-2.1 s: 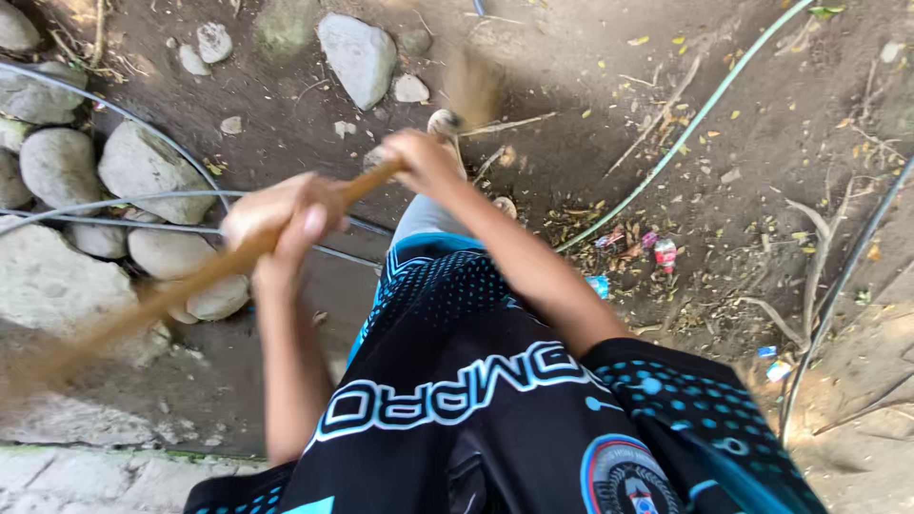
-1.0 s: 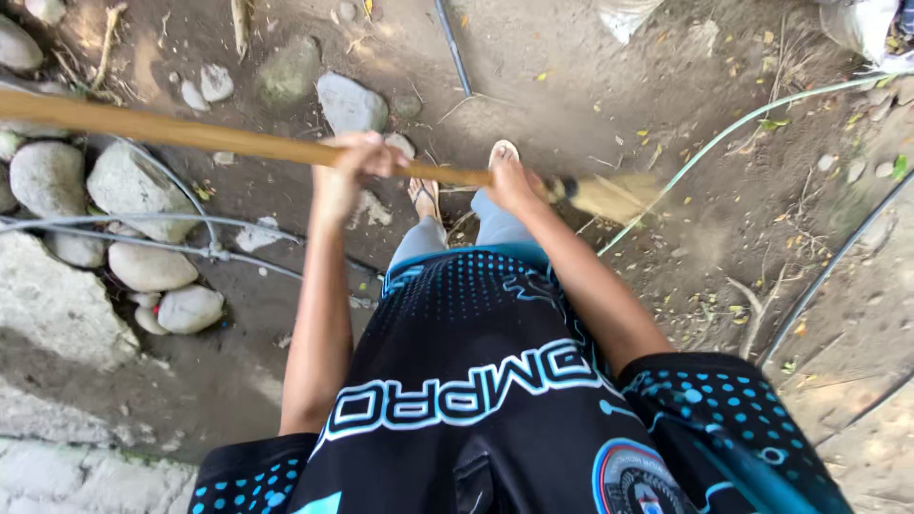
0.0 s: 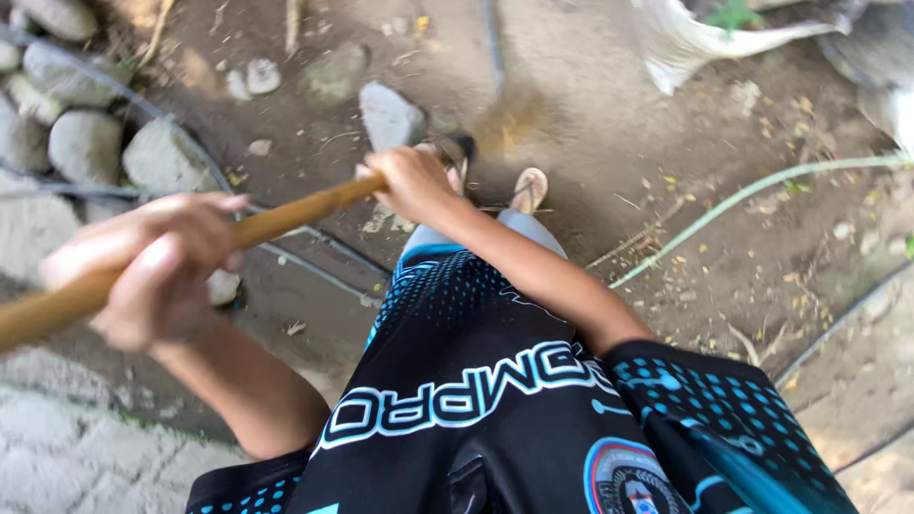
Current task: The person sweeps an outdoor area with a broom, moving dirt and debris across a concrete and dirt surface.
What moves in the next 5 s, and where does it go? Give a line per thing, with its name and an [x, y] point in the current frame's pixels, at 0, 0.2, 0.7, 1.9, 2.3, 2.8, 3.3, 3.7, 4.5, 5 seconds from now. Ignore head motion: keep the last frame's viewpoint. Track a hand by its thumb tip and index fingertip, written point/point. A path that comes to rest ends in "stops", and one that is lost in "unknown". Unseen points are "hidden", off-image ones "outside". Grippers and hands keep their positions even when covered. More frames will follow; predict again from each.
wooden-handled straw broom: [343, 194] [265, 145] [276, 184] [606, 315] [657, 299] [772, 250] [728, 252] [861, 222] [841, 235] outside
left hand: [173, 235]/[201, 258] [204, 188]/[208, 183] [162, 208]/[169, 236] [627, 314]/[609, 328] [712, 368]/[681, 366] outside/[870, 331] [802, 226]/[776, 239] outside [894, 236]/[882, 240] outside
right hand: [366, 179]/[380, 183] [291, 121]/[302, 116] [321, 175]/[325, 170] [602, 313]/[602, 306] [629, 255]/[634, 256] [703, 202]/[702, 204] [708, 270]/[708, 263] [775, 175]/[773, 183] [813, 236]/[816, 229] [909, 211]/[906, 204]

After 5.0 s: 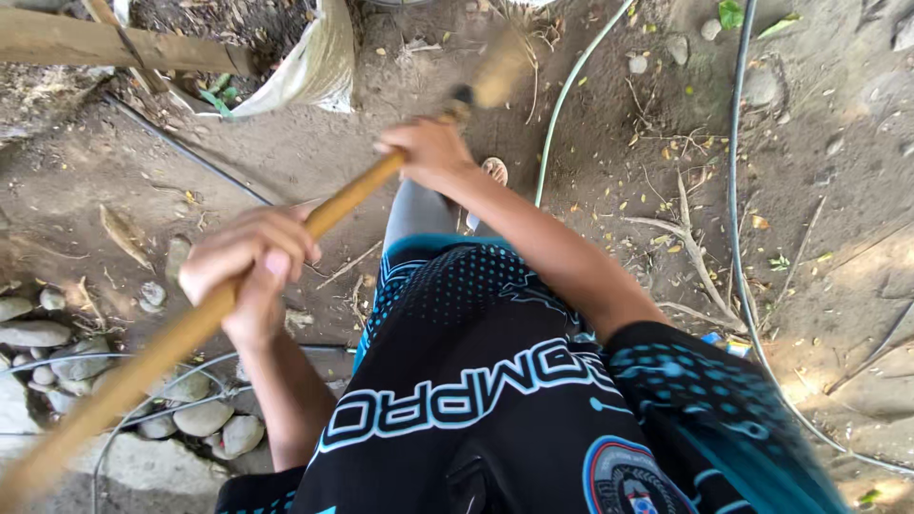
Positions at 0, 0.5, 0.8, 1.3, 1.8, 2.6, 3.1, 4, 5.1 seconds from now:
wooden-handled straw broom: [363, 184] [300, 156] [329, 149] [361, 130] [376, 135] [377, 95] [388, 100] [322, 175] [478, 338]
left hand: [289, 240]/[295, 252] [187, 186]/[213, 199] [220, 134]/[239, 163] [300, 133]/[310, 142] [312, 136]/[316, 157] [322, 80]/[332, 89] [331, 78]/[339, 91] [217, 226]/[219, 238] [497, 434]/[483, 423]
right hand: [402, 160]/[392, 159] [355, 139]/[349, 141] [386, 136]/[386, 137] [394, 127]/[396, 117] [421, 136]/[414, 129] [410, 88]/[402, 83] [428, 92]/[429, 87] [354, 150]/[359, 149] [455, 338]/[455, 342]

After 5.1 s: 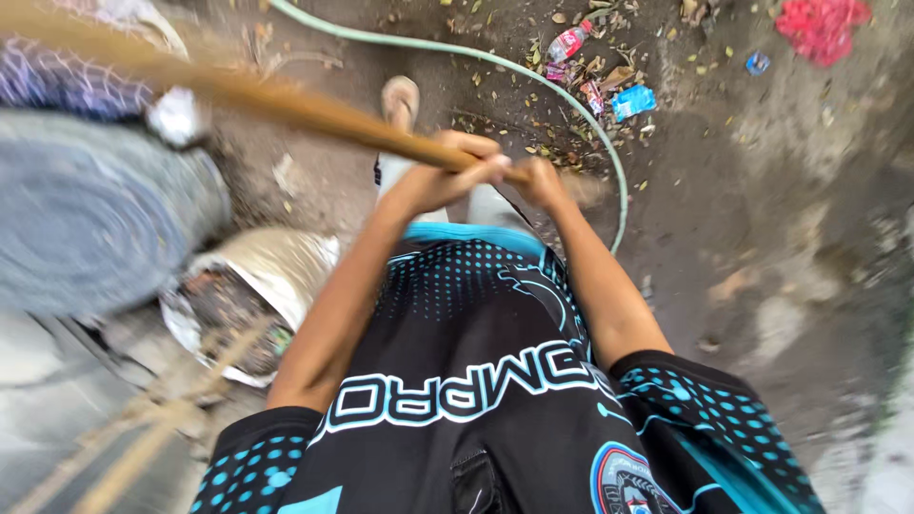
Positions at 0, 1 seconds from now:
wooden-handled straw broom: [454, 158] outside
left hand: [504, 161]/[496, 178] outside
right hand: [508, 177]/[516, 177] outside/[464, 7]

